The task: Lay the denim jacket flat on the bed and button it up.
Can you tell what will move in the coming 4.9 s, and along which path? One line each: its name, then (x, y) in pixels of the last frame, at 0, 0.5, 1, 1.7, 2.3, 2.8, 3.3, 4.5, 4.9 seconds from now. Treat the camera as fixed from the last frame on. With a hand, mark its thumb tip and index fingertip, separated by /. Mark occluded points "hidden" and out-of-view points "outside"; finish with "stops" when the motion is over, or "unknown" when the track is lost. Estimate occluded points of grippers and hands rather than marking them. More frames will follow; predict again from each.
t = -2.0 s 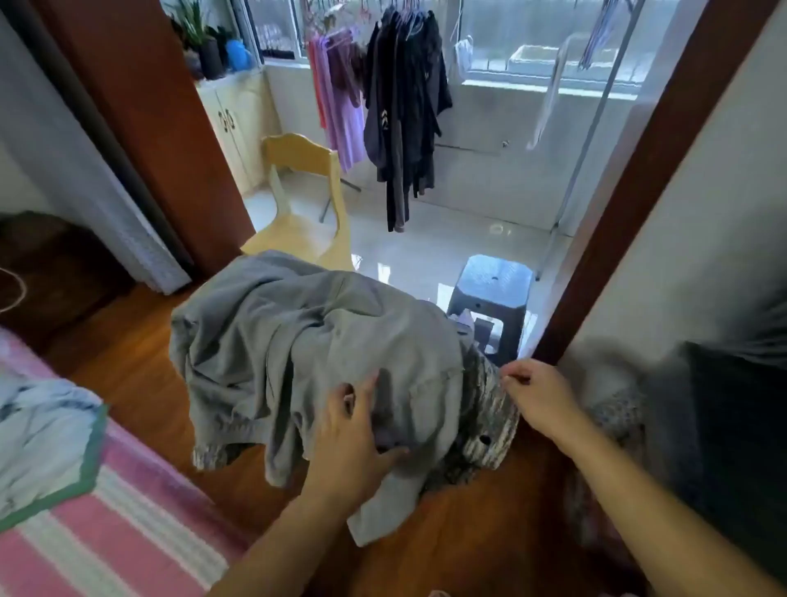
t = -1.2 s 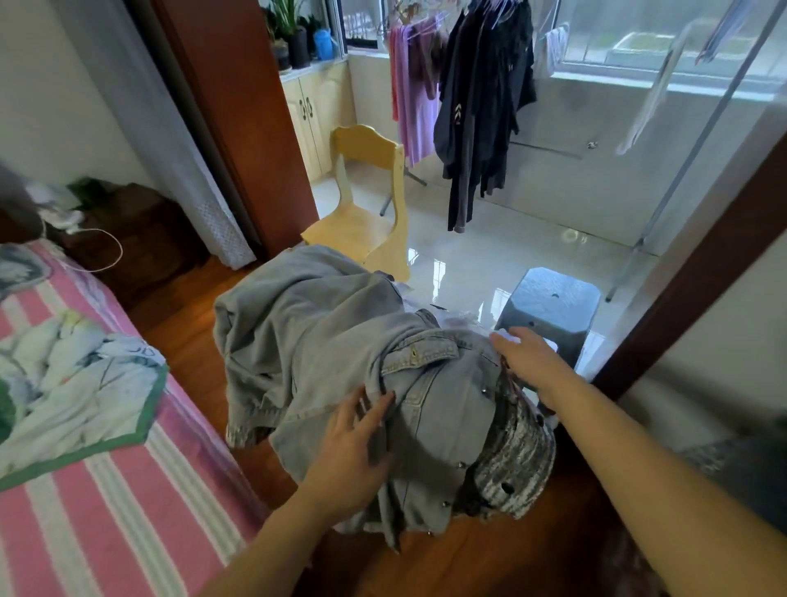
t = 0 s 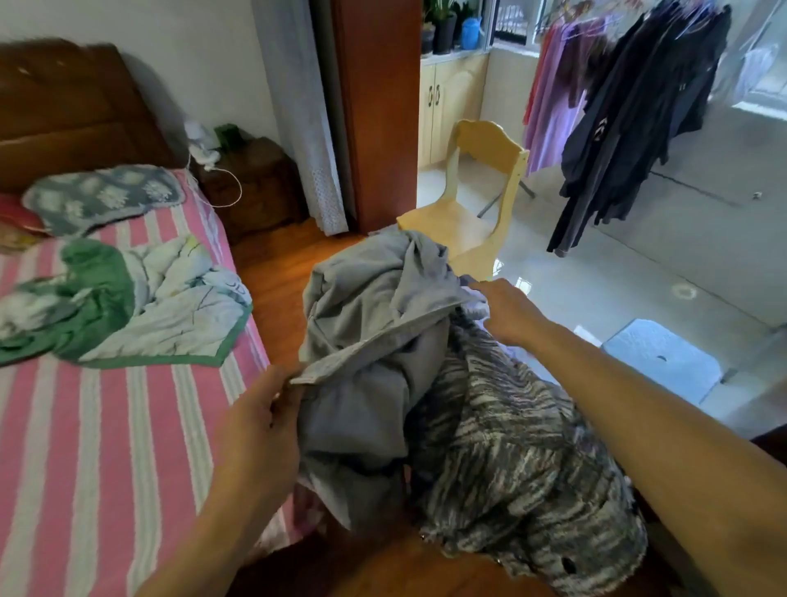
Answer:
light blue denim jacket: (369, 363) (268, 368) outside hidden hidden outside outside outside outside
left hand: (293, 379)/(319, 376) (103, 321)/(82, 336) unknown
right hand: (492, 320)/(471, 287) (403, 155)/(388, 151) outside unknown

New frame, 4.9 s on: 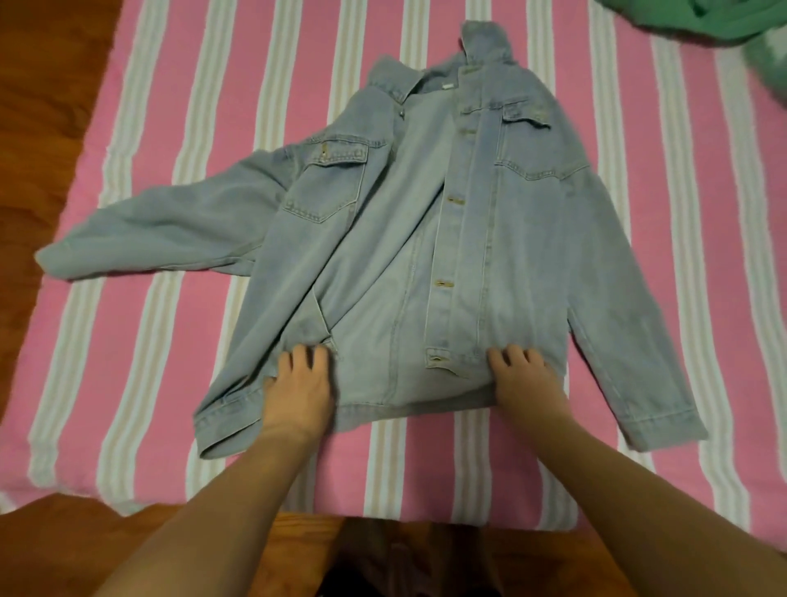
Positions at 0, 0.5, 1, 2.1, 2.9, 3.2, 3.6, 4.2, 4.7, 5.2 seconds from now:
light blue denim jacket: (412, 246) (442, 260) (441, 270) (446, 293) (447, 317) (467, 323) (463, 273) (445, 269) (456, 306) (456, 306)
left hand: (314, 388)/(313, 360) (403, 450)/(400, 420) (294, 471)/(285, 397) (397, 498)/(395, 447) (603, 451)/(565, 388) (465, 337)/(441, 304) (467, 142)/(484, 110) (440, 135)/(447, 64) (118, 465)/(136, 437) unknown
right hand: (510, 394)/(501, 366) (562, 390)/(549, 373) (560, 442)/(564, 398) (532, 491)/(522, 485) outside (648, 299)/(636, 266) (496, 201)/(497, 169) (501, 228)/(509, 188) (405, 296)/(378, 256) unknown

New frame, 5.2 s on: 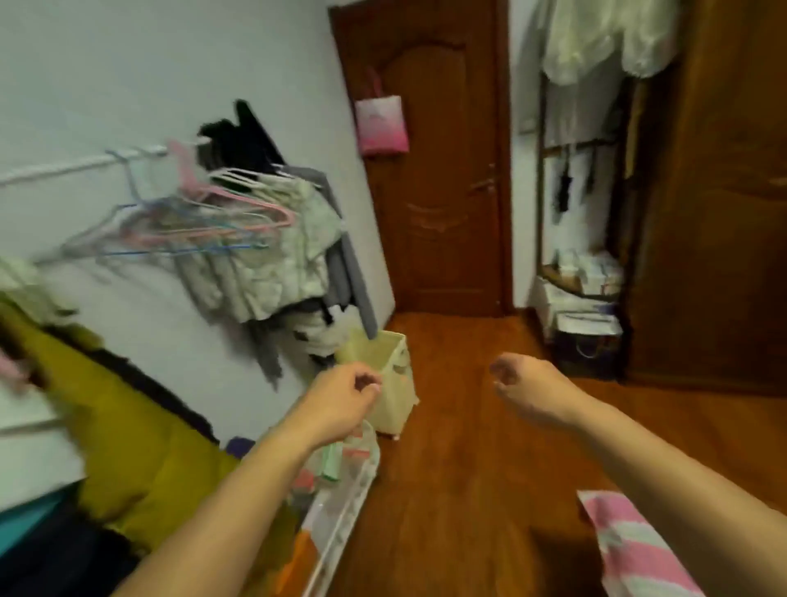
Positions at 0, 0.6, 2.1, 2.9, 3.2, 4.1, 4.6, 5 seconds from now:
blue wire hanger: (160, 222) (95, 214) (711, 547) hidden hidden hidden hidden hidden
left hand: (380, 382)/(386, 381) (57, 291)/(72, 286) (591, 482)/(582, 487) outside outside outside outside outside
right hand: (490, 378)/(486, 362) (238, 264)/(233, 254) outside unknown

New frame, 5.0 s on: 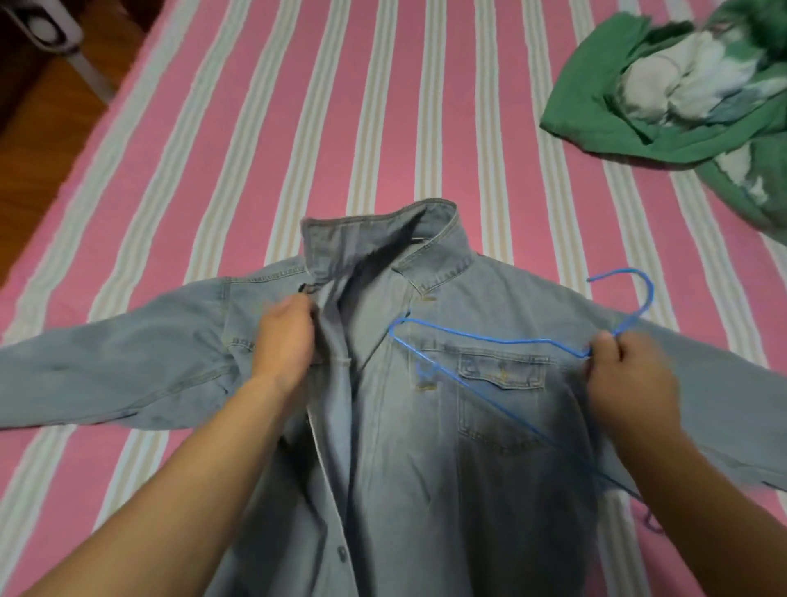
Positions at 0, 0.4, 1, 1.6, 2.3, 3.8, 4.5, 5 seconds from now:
light blue denim jacket: (393, 449) (388, 456) (408, 428) (414, 432) (401, 451) (404, 405) (419, 397) (398, 434)
blue wire hanger: (547, 388) (425, 317) (388, 299) (385, 297) (382, 304) (420, 237) stops
left hand: (308, 306)/(319, 318) (364, 367)/(358, 378) (317, 272)/(311, 283) (292, 267)/(307, 263) (290, 275)/(309, 265) (315, 298)/(301, 269) (329, 318)/(319, 286) (365, 491)/(363, 459)
right hand: (605, 338)/(596, 364) (408, 263)/(404, 278) (442, 292)/(427, 290) (536, 246)/(536, 246) (467, 303)/(502, 276) (492, 238)/(488, 237) (485, 238)/(494, 221) (422, 537)/(431, 535)

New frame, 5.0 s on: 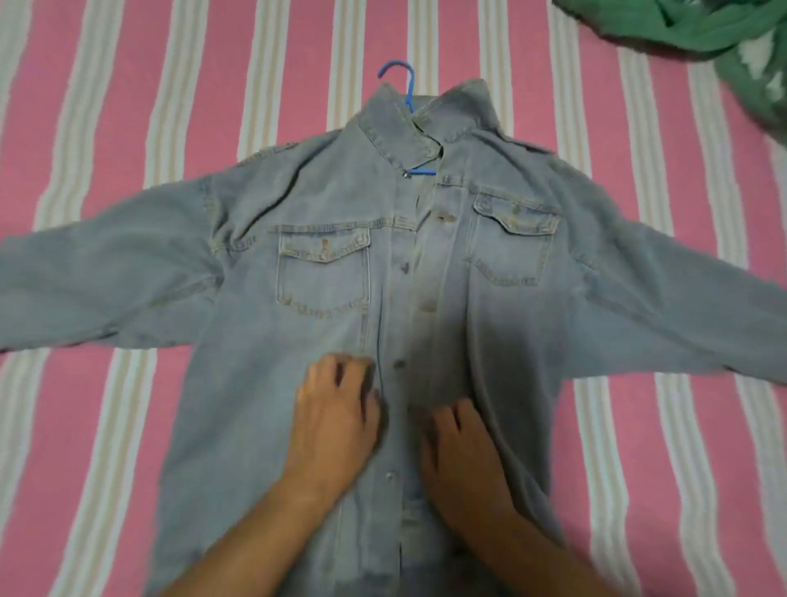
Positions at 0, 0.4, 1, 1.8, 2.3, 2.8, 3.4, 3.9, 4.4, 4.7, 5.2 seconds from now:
light blue denim jacket: (400, 345) (397, 356) (469, 415) (408, 473) (408, 444) (434, 451) (436, 438) (433, 435) (443, 483) (431, 534) outside
left hand: (371, 397)/(367, 369) outside/(319, 548) outside outside outside outside outside outside outside outside outside
right hand: (426, 434)/(435, 432) (519, 585)/(509, 519) outside outside outside outside outside outside outside outside outside

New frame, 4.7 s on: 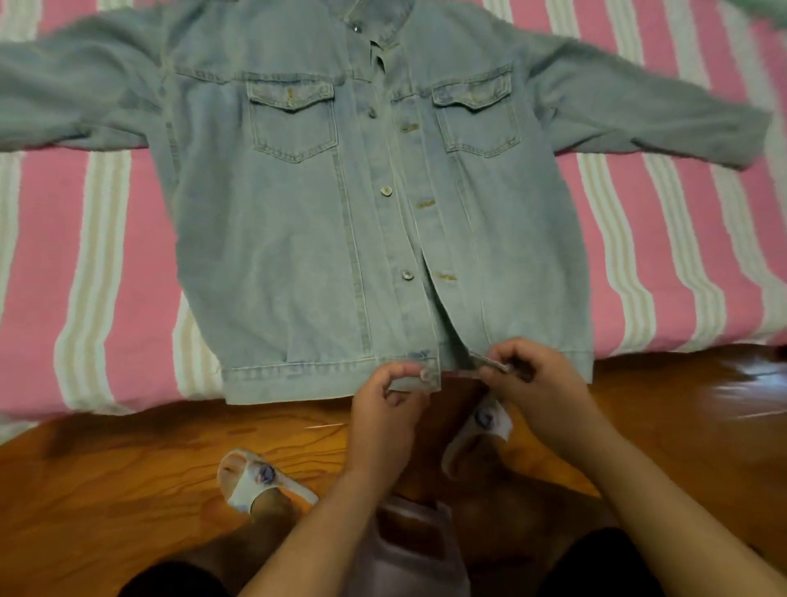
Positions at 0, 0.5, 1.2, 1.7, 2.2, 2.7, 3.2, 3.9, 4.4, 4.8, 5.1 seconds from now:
light blue denim jacket: (387, 203) (389, 278) (437, 306) (393, 261) (392, 267) (391, 269) (393, 274) (390, 274) (391, 272) (390, 282) (397, 270)
left hand: (421, 393)/(425, 374) (427, 383)/(423, 377) (442, 370)/(445, 371) (394, 311)/(397, 311) (404, 319)/(405, 321) (404, 322)/(400, 322) (411, 324)/(405, 320) (394, 329)/(396, 316) (390, 326)/(388, 320) (395, 332)/(383, 333) (362, 386)/(369, 349)
right hand: (481, 371)/(485, 371) (411, 370)/(422, 368) (439, 347)/(451, 363) (402, 296)/(404, 305) (411, 308)/(407, 313) (401, 318)/(402, 320) (414, 321)/(401, 328) (399, 332)/(393, 325) (400, 330)/(392, 323) (401, 350)/(394, 326) (482, 363)/(456, 338)

